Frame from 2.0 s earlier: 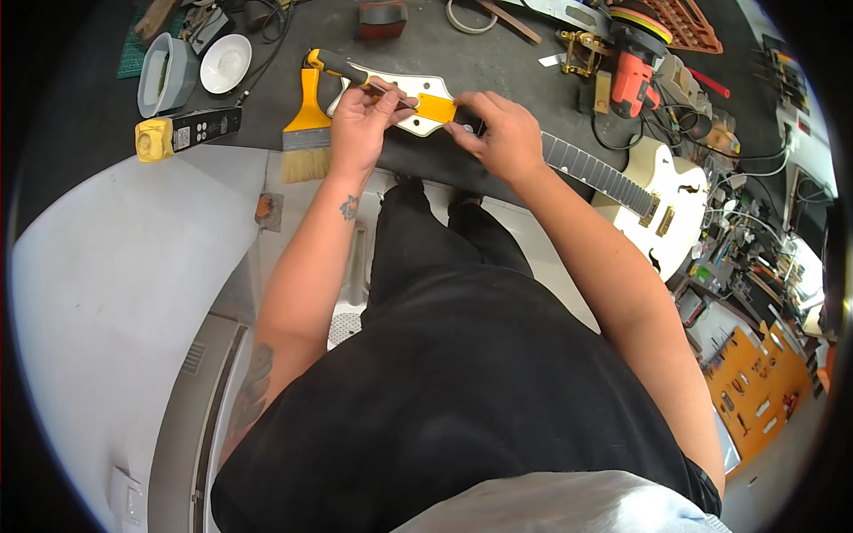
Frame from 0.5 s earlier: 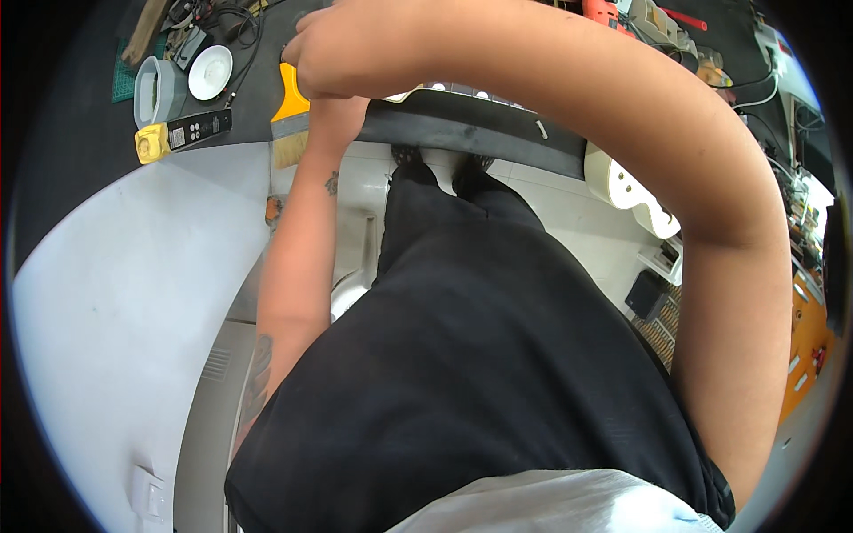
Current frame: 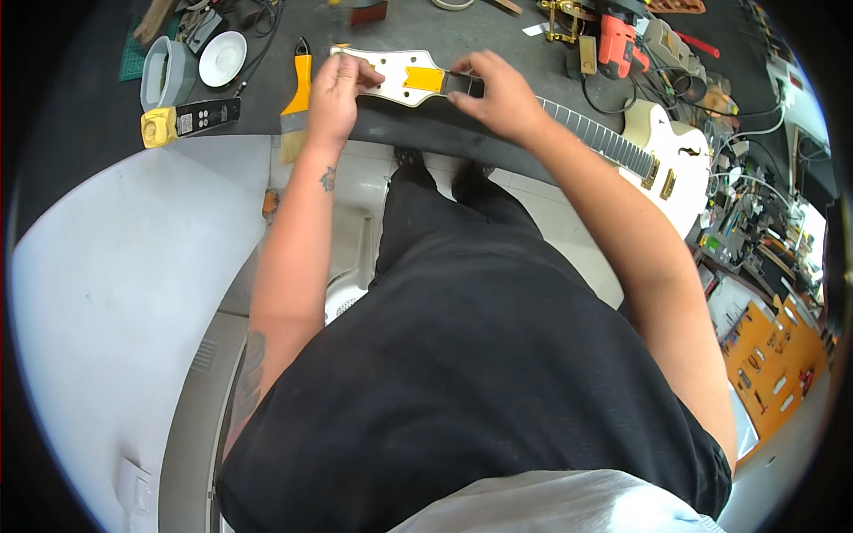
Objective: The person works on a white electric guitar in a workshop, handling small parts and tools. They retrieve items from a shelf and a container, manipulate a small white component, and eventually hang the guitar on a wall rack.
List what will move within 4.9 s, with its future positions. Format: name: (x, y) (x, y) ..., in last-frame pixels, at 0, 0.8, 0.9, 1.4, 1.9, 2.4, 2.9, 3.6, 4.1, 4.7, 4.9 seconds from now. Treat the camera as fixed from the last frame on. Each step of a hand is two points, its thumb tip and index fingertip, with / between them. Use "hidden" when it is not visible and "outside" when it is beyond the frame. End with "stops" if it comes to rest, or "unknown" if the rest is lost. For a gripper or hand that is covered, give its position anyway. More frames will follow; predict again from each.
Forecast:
yellow and black screwdriver: (336, 20) (383, 39) (382, 40) (381, 38) (384, 39) (358, 34) (450, 23) (448, 42) stops
white guitar nut: hidden hidden hidden hidden hidden hidden (546, 145) (518, 123) (526, 148) (474, 83) (474, 83)
left hand: (360, 59)/(366, 72) (406, 89)/(375, 88) (407, 88)/(376, 88) (406, 90)/(375, 86) (408, 91)/(379, 88) (381, 71)/(356, 87) (435, 27)/(422, 15) (476, 128)/(478, 112) (481, 158)/(485, 147) (436, 97)/(442, 76) (437, 99)/(441, 80)
right hand: (457, 93)/(462, 68) (455, 94)/(454, 73) (453, 96)/(451, 75) (451, 93)/(449, 74) (450, 95)/(449, 73) (535, 91)/(539, 84) (543, 157)/(551, 156) (502, 136)/(508, 130) (498, 130)/(497, 117) (491, 154)/(486, 152) (496, 158)/(492, 159)

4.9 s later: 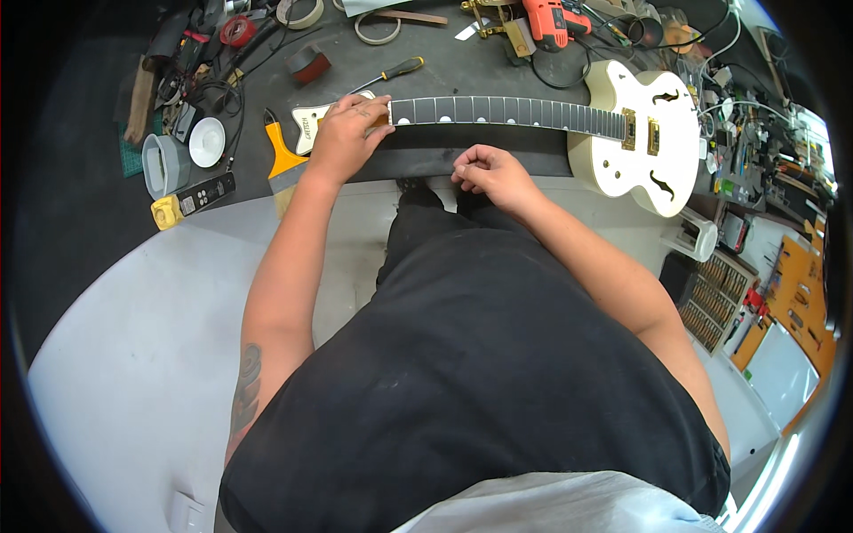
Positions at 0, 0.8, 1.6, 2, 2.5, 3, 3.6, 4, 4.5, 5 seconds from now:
white guitar nut: (391, 112) (387, 115) (391, 115) (391, 114) (385, 119) (464, 106) (557, 152) (568, 145) stops
left hand: (390, 130)/(387, 112) (388, 129)/(388, 107) (388, 127)/(390, 112) (384, 131)/(387, 115) (384, 127)/(385, 112) (465, 113)/(461, 97) (560, 162)/(555, 148) (570, 157)/(565, 142) stops

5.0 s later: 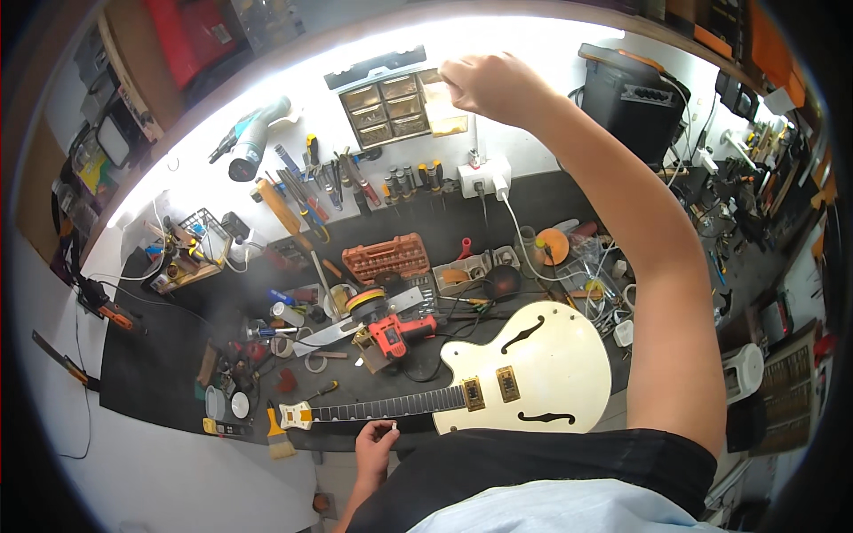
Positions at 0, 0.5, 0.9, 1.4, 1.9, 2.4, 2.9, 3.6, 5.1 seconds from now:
white guitar nut: (395, 426) (397, 423) (394, 428) (387, 406) (381, 408) (387, 419) (382, 428) (389, 433) (258, 448)
white guitar nut: hidden hidden hidden (400, 219) (376, 404) (385, 417) (389, 420) (391, 433) (320, 403)
left hand: (397, 432)/(392, 425) (401, 429)/(396, 422) (397, 433)/(393, 427) (385, 417)/(385, 401) (372, 410)/(378, 395) (377, 421)/(383, 407) (381, 434)/(355, 417) (401, 449)/(348, 440) (263, 456)/(248, 450)
right hand: (456, 86)/(460, 80) (450, 82)/(455, 81) (433, 88)/(440, 88) (411, 221)/(405, 205) (392, 405)/(380, 400) (397, 418)/(386, 413) (398, 415)/(387, 417) (390, 433)/(395, 435) (319, 403)/(319, 395)

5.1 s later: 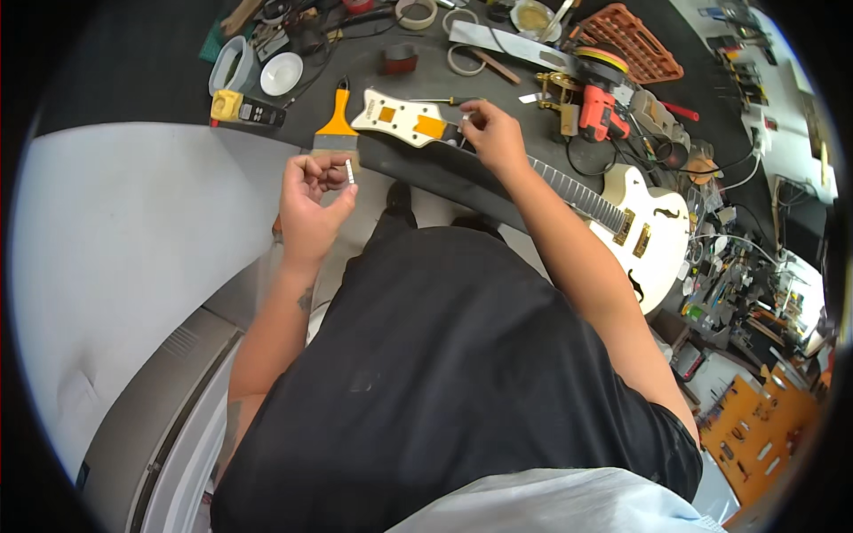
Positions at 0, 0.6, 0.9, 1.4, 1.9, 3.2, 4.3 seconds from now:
white guitar nut: (350, 172) (332, 170) (340, 166) (348, 167) (355, 165) (451, 136) (543, 192)
white guitar nut: (464, 123) (448, 124) (449, 127) (447, 130) (447, 130) (797, 175) hidden
left hand: (353, 188)/(323, 172) (334, 184)/(312, 169) (341, 180)/(319, 164) (348, 180)/(328, 165) (354, 181)/(334, 163) (449, 142)/(439, 123) (540, 199)/(535, 183)
right hand: (466, 123)/(467, 111) (449, 126)/(454, 113) (447, 131)/(455, 114) (442, 141)/(452, 121) (445, 143)/(455, 121) (799, 183)/(800, 178) unknown

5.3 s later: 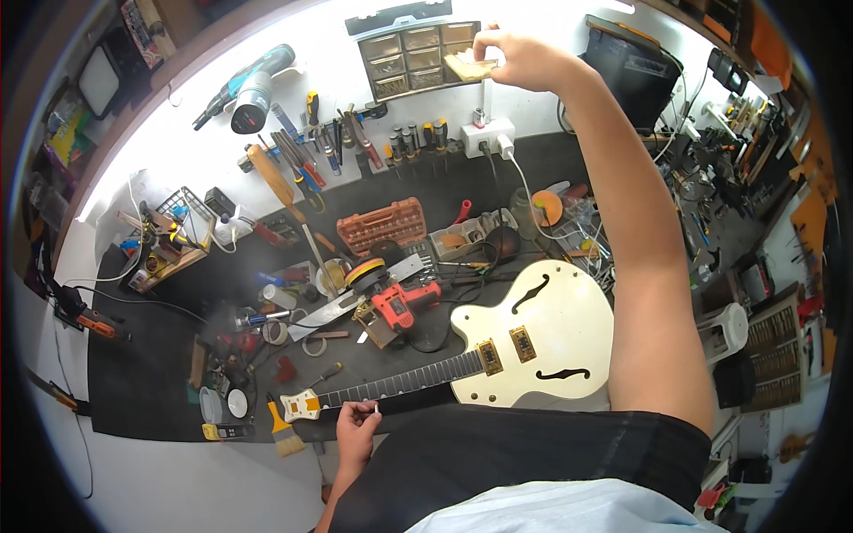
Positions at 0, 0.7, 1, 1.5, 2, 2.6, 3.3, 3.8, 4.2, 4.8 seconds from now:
white guitar nut: (496, 59) (498, 62) (496, 63) (494, 63) (489, 69) (492, 62) (487, 50) (483, 42) (484, 51) (485, 64)
right hand: (502, 72)/(481, 59) (507, 68)/(485, 63) (520, 67)/(495, 65) (503, 70)/(479, 66) (490, 74)/(460, 62) (483, 80)/(489, 66) (466, 37)/(472, 31) (473, 52)/(481, 37) (466, 70)/(472, 66) (472, 69)/(482, 65)

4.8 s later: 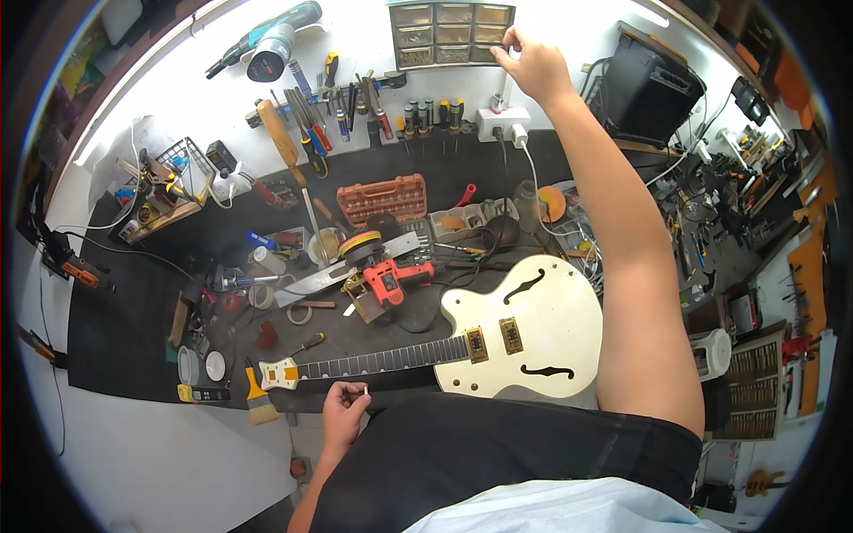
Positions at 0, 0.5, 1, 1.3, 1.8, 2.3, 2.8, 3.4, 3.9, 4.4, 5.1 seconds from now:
white guitar nut: (365, 389) (364, 390) (364, 390) (366, 388) (374, 371) (392, 367) (357, 380) (374, 383) (441, 380) (350, 373) (346, 380)
white guitar nut: (513, 49) (514, 25) (527, 108) (532, 179) (530, 285) hidden hidden hidden (473, 385) (560, 266) (653, 64)
left hand: (367, 397)/(356, 392) (366, 398)/(355, 393) (365, 398)/(354, 392) (365, 396)/(355, 390) (370, 376)/(363, 366) (387, 375)/(386, 361) (350, 387)/(348, 375) (372, 388)/(376, 373) (448, 393)/(442, 376) (361, 381)/(348, 364) (349, 387)/(337, 374)
right hand: (499, 52)/(510, 51) (500, 25)/(505, 18) (500, 11)/(507, 8) (503, 19)/(510, 14) (511, 272)/(517, 271) (420, 392)/(427, 388) (374, 411)/(381, 408) (413, 403)/(417, 399) (474, 386)/(475, 388) (379, 345)/(383, 344) (652, 64)/(660, 67)

